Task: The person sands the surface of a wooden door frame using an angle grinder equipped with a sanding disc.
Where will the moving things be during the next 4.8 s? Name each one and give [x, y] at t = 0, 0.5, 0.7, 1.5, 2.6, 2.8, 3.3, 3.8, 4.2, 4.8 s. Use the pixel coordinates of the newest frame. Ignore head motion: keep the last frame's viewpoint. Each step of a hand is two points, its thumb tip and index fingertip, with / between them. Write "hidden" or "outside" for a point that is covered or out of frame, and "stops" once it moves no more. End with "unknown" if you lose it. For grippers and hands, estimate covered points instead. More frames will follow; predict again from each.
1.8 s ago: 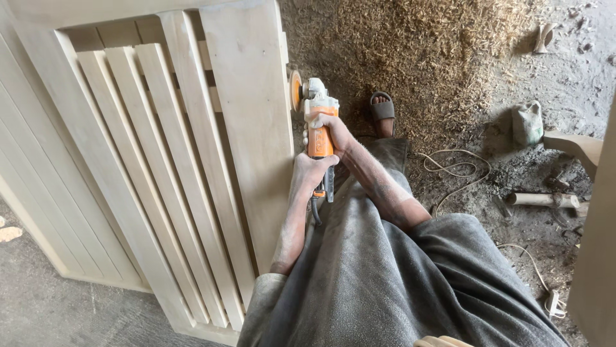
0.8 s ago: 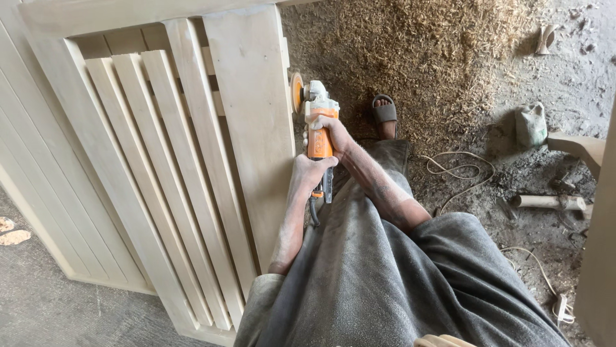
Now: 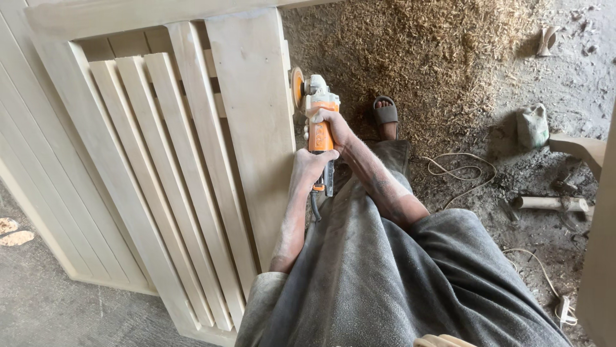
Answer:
orange angle grinder with sanding disc: [321, 132] [319, 134] [321, 134] [319, 109] [319, 129] [314, 136] [323, 192] [325, 241] [322, 221] [316, 173]
left hand: [335, 155]/[328, 158] [334, 156]/[327, 161] [336, 156]/[329, 161] [335, 131]/[327, 138] [336, 149]/[327, 152] [334, 162]/[326, 168] [336, 214]/[327, 212] [338, 261]/[328, 252] [335, 242]/[324, 235] [331, 201]/[322, 197]
right hand: [316, 121]/[307, 117] [315, 123]/[307, 118] [316, 122]/[308, 118] [313, 96]/[306, 91] [313, 118]/[303, 111] [311, 126]/[302, 120] [318, 182]/[311, 173] [321, 235]/[314, 227] [317, 214]/[311, 205] [314, 165]/[307, 156]

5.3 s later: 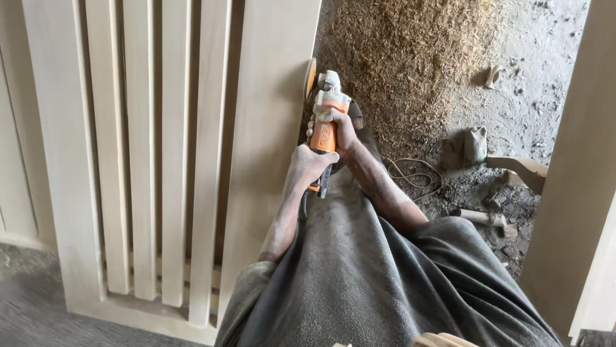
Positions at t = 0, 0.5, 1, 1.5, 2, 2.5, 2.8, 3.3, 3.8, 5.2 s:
orange angle grinder with sanding disc: [324, 132] [305, 214] [314, 170] [326, 115] [306, 211] [300, 239] [306, 201] [303, 216] [294, 262] outside
left hand: [335, 156]/[321, 157] [315, 237]/[303, 235] [325, 193]/[311, 190] [336, 143]/[323, 144] [313, 236]/[303, 231] [308, 263]/[298, 255] [314, 223]/[304, 219] [311, 242]/[302, 234] [302, 289]/[291, 276] outside
right hand: [323, 116]/[315, 110] [305, 203]/[297, 198] [313, 158]/[306, 151] [324, 105]/[316, 100] [304, 200]/[298, 193] [299, 231]/[294, 220] [304, 192]/[298, 182] [301, 204]/[295, 197] [293, 253]/[286, 245] outside

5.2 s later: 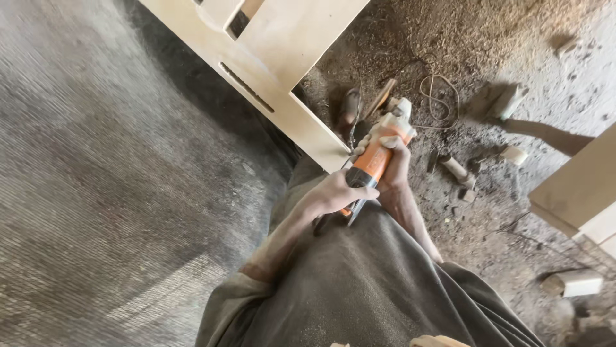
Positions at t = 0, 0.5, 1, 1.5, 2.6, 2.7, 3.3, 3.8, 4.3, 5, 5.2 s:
orange angle grinder with sanding disc: [376, 156] [445, 151] [431, 236] [374, 185] [314, 102] [315, 101] [317, 96] [334, 77] [358, 51] [360, 49] [368, 40]
left hand: [375, 193]/[368, 184] [363, 191]/[367, 199] [341, 143]/[333, 136] [344, 161]/[348, 163] [312, 126]/[309, 131] [312, 126]/[309, 130] [316, 120]/[312, 126] [334, 100]/[328, 109] [359, 72]/[350, 84] [360, 68]/[352, 81] [367, 60]/[359, 73]
right hand: [383, 140]/[372, 131] [460, 135]/[451, 126] [448, 231]/[443, 213] [390, 177]/[388, 158] [318, 87]/[315, 81] [317, 87]/[315, 81] [321, 81]/[319, 75] [337, 62]/[332, 59] [359, 35]/[350, 34] [362, 32]/[354, 32] [369, 24]/[361, 23]

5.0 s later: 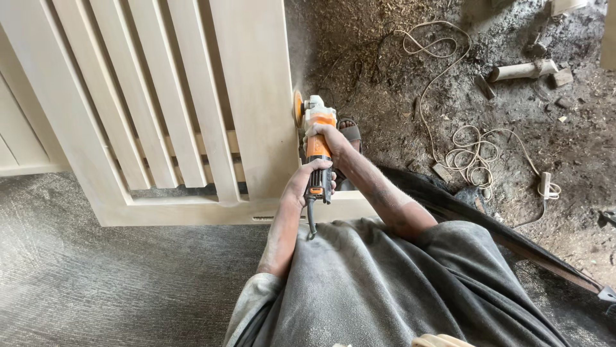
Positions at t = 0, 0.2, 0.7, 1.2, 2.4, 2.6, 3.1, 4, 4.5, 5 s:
orange angle grinder with sanding disc: [318, 144] [317, 134] [317, 133] [318, 129] [328, 115] [325, 121] [318, 133] [320, 154] [321, 172] [324, 190]
left hand: [326, 161]/[331, 166] [326, 153]/[331, 158] [325, 151]/[329, 156] [327, 146]/[331, 152] [337, 134]/[340, 139] [335, 141]/[337, 145] [329, 151]/[333, 156] [330, 174]/[334, 178] [331, 192]/[335, 195] [334, 209]/[337, 211]
right hand: [310, 132]/[306, 133] [309, 124]/[305, 125] [310, 122]/[306, 122] [310, 119]/[306, 119] [324, 105]/[320, 104] [318, 110]/[313, 110] [310, 121]/[306, 121] [313, 141]/[308, 144] [314, 159]/[309, 159] [316, 177]/[312, 175]

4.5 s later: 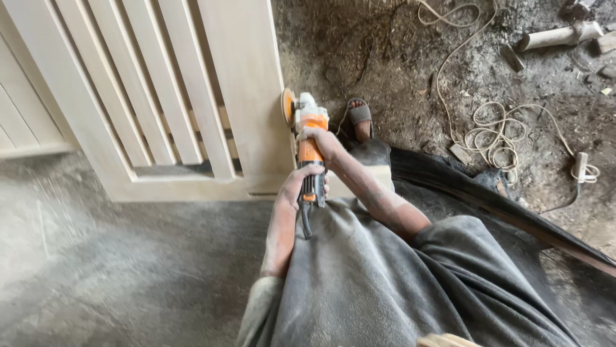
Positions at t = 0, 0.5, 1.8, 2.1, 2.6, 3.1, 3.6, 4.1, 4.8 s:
orange angle grinder with sanding disc: [310, 147] [314, 165] [313, 189] [312, 187] [312, 175] [313, 173] [314, 164] [316, 161] [313, 154]
left hand: [319, 166]/[324, 170] [322, 185]/[327, 188] [322, 208]/[326, 211] [321, 205]/[326, 209] [321, 191]/[326, 196] [322, 189]/[327, 195] [323, 177]/[328, 185] [325, 173]/[329, 180] [323, 169]/[328, 176]
right hand: [304, 133]/[299, 134] [307, 152]/[303, 151] [307, 176]/[304, 175] [305, 175]/[304, 171] [306, 162]/[304, 160] [308, 162]/[304, 161] [309, 153]/[306, 152] [309, 149]/[306, 147] [309, 144]/[305, 143]

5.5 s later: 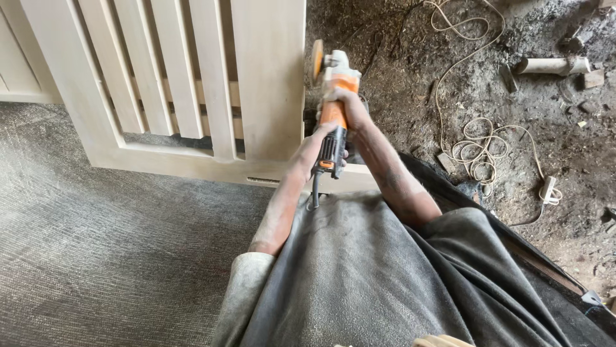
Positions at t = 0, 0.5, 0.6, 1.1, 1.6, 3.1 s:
orange angle grinder with sanding disc: [334, 112] [396, 141] [400, 143] [402, 141] [375, 162] [361, 198]
left hand: [330, 124]/[337, 140] [305, 99]/[284, 77] [306, 76]/[284, 52] [288, 156]/[269, 136] [232, 162]/[210, 154] [251, 182]/[249, 174]
right hand: [330, 98]/[324, 97] [398, 126]/[390, 117] [403, 129]/[393, 119] [403, 127]/[391, 114] [373, 148]/[365, 132] [358, 192]/[351, 172]

